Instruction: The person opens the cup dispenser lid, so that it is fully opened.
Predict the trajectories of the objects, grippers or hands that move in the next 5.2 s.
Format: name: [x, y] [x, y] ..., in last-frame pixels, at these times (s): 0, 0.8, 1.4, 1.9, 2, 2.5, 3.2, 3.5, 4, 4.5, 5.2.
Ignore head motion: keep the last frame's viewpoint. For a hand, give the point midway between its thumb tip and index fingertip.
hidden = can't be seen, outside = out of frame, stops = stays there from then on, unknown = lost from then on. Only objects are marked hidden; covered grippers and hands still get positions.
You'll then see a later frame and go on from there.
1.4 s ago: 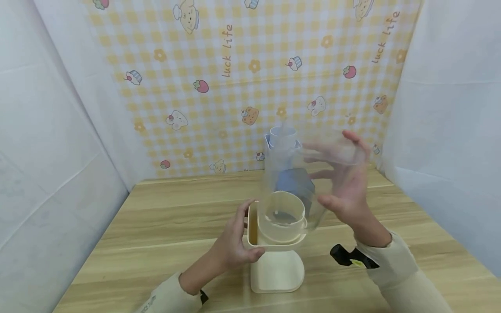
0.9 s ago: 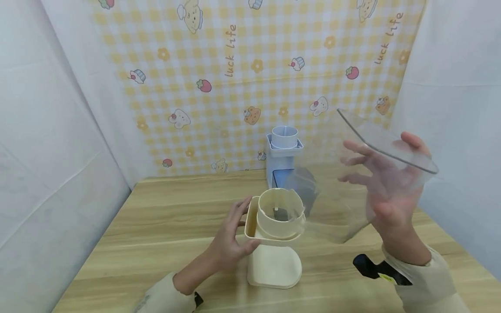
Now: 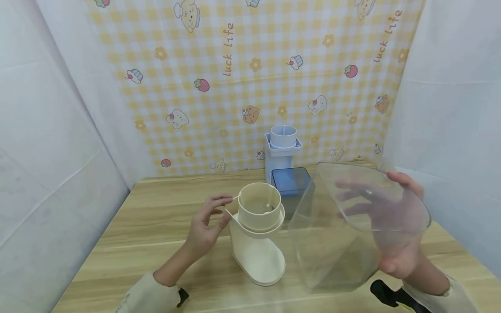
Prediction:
cream cup dispenser base: [257, 231] [251, 226] [251, 223] [243, 215] [241, 211] [238, 194] [237, 175] [235, 170] [237, 167] stops
clear plastic dispenser lid: [355, 226] [318, 247] [293, 246] [288, 241] [287, 239] [275, 229] [260, 232] [257, 225] [252, 212] [242, 202] [241, 197]
left hand: [228, 210] [225, 202] [238, 202] [231, 194] [228, 190] [224, 172] [223, 156] [223, 150] [224, 147] stops
right hand: [387, 218] [334, 234] [305, 237] [297, 232] [296, 229] [282, 221] [265, 222] [262, 218] [256, 204] [246, 197] [243, 191]

